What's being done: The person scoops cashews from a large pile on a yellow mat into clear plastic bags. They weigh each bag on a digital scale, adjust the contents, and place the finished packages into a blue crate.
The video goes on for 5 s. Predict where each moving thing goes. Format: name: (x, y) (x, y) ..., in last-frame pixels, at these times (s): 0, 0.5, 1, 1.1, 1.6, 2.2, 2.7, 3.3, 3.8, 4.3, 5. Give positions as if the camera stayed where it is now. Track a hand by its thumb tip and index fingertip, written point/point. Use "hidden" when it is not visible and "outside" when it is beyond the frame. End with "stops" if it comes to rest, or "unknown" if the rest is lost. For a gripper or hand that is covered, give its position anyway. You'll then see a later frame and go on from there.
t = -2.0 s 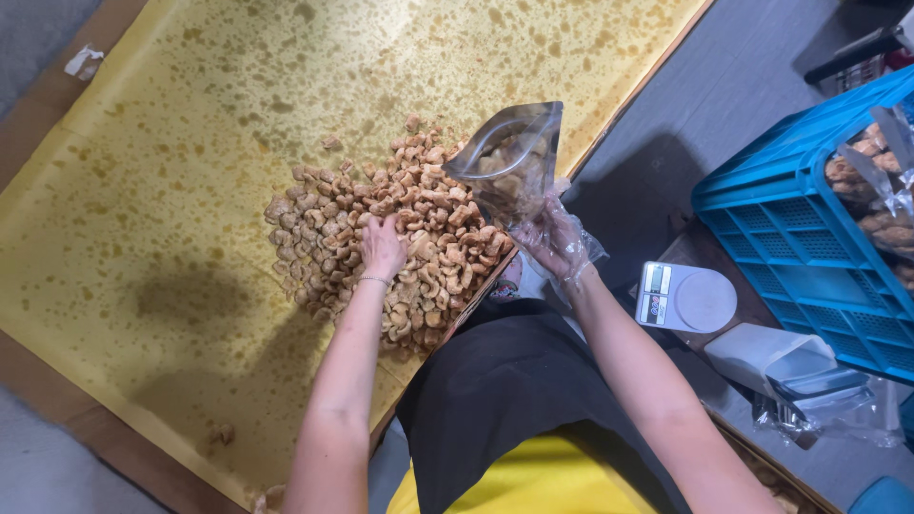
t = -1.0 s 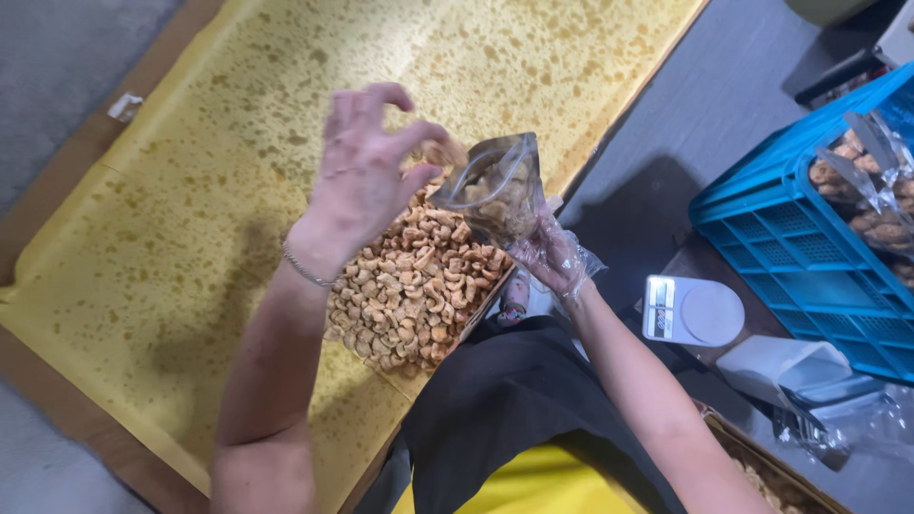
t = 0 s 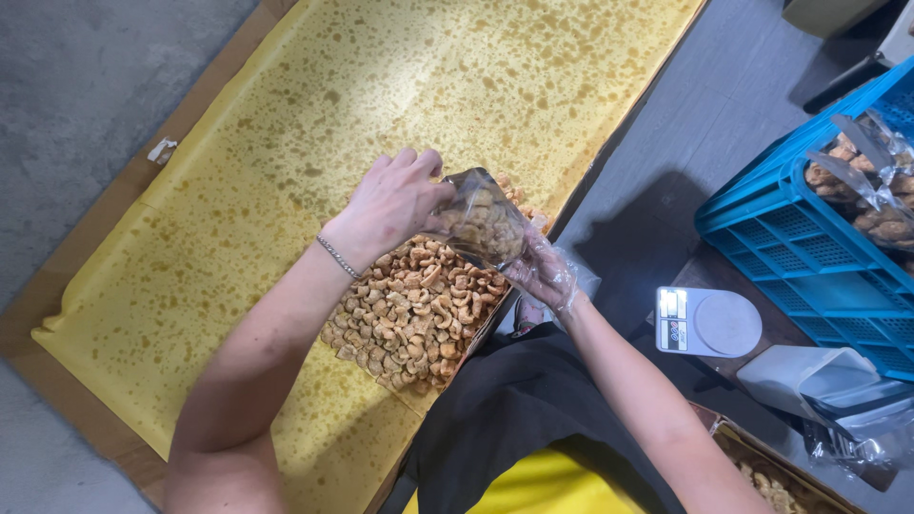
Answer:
clear stand-up pouch filled with cashews: (478, 218) (467, 221) (466, 262) (474, 291) (476, 313) (497, 325) (549, 317) outside outside outside outside
left hand: (444, 233)/(448, 198) (431, 208)/(448, 200) (441, 228)/(421, 226) (456, 250)/(441, 245) (449, 254)/(455, 215) (475, 268)/(464, 269) (535, 225)/(541, 208) outside outside outside outside
right hand: (529, 231)/(509, 213) (519, 236)/(497, 222) (519, 261)/(507, 260) (520, 242)/(498, 238) (489, 253)/(491, 256) (516, 266)/(516, 264) (598, 274)/(591, 269) outside outside outside outside

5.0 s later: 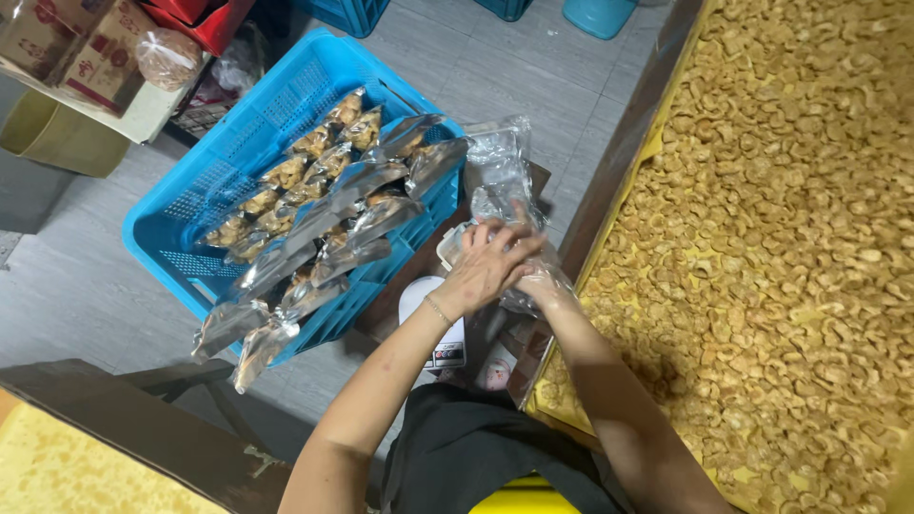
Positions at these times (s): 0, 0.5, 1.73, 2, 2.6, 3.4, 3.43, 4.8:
clear stand-up plastic pouch: hidden (493, 246) (409, 258) (364, 326) outside outside outside outside
left hand: (523, 272)/(536, 243) (536, 304)/(548, 291) (387, 283)/(386, 276) (376, 359)/(371, 357) outside outside outside outside
right hand: (485, 236)/(490, 211) (496, 244)/(500, 226) (463, 249)/(457, 236) (375, 337)/(366, 323) outside outside outside outside

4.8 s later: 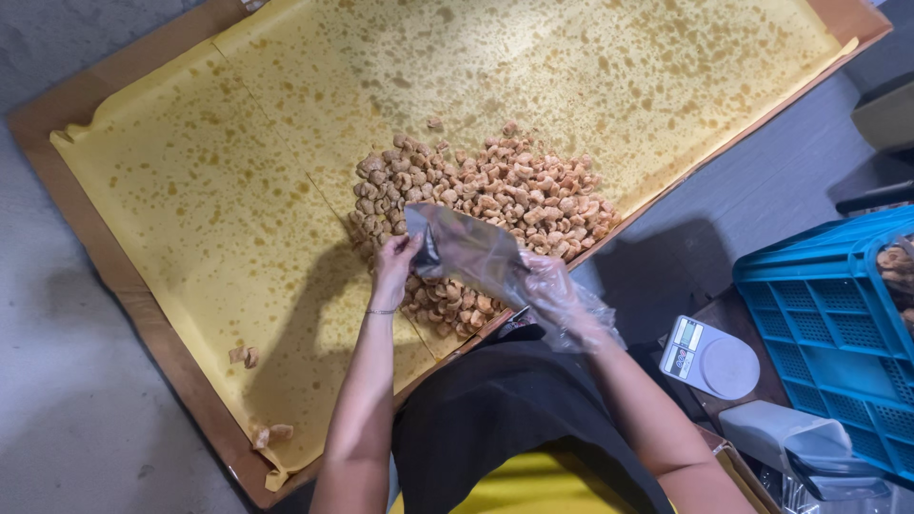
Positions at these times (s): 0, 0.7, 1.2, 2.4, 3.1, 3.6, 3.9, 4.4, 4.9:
clear stand-up plastic pouch: (466, 251) (497, 172) (439, 183) (466, 174) (505, 153) (488, 168) (481, 171) (498, 157) (499, 167)
left hand: (418, 238)/(414, 234) (501, 192)/(503, 186) (422, 197)/(418, 157) (467, 186)/(444, 160) (520, 168)/(481, 134) (483, 184)/(470, 153) (478, 186)/(463, 156) (490, 179)/(481, 137) (496, 190)/(471, 156)
right hand: (516, 279)/(509, 269) (501, 184)/(493, 162) (525, 171)/(547, 139) (515, 116)/(521, 100) (538, 80)/(538, 66) (570, 167)/(581, 155) (523, 204)/(542, 169) (531, 203)/(536, 187) (542, 103)/(539, 78)

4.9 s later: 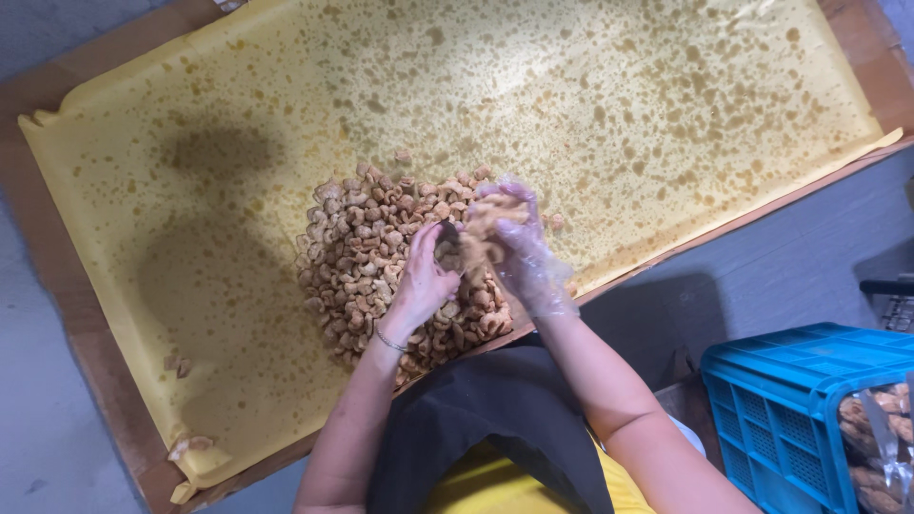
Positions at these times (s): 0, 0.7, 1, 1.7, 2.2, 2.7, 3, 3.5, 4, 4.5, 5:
clear stand-up plastic pouch: (460, 253) (455, 254) (437, 259) (429, 246) (455, 245) (459, 250) (432, 261) (438, 248) (443, 242) (455, 248) (451, 252)
left hand: (450, 280)/(434, 232) (435, 273)/(441, 236) (416, 276)/(422, 240) (414, 266)/(414, 223) (455, 270)/(431, 221) (441, 262)/(445, 228) (415, 271)/(422, 238) (416, 266)/(424, 222) (440, 264)/(430, 215) (445, 270)/(446, 228) (437, 268)/(439, 224)
right hand: (494, 224)/(501, 187) (563, 175)/(553, 167) (568, 212)/(585, 202) (497, 255)/(500, 247) (474, 214)/(477, 196) (496, 212)/(489, 192) (539, 276)/(548, 256) (505, 297)/(517, 289) (482, 231)/(483, 216) (487, 180)/(474, 183) (457, 214)/(446, 206)

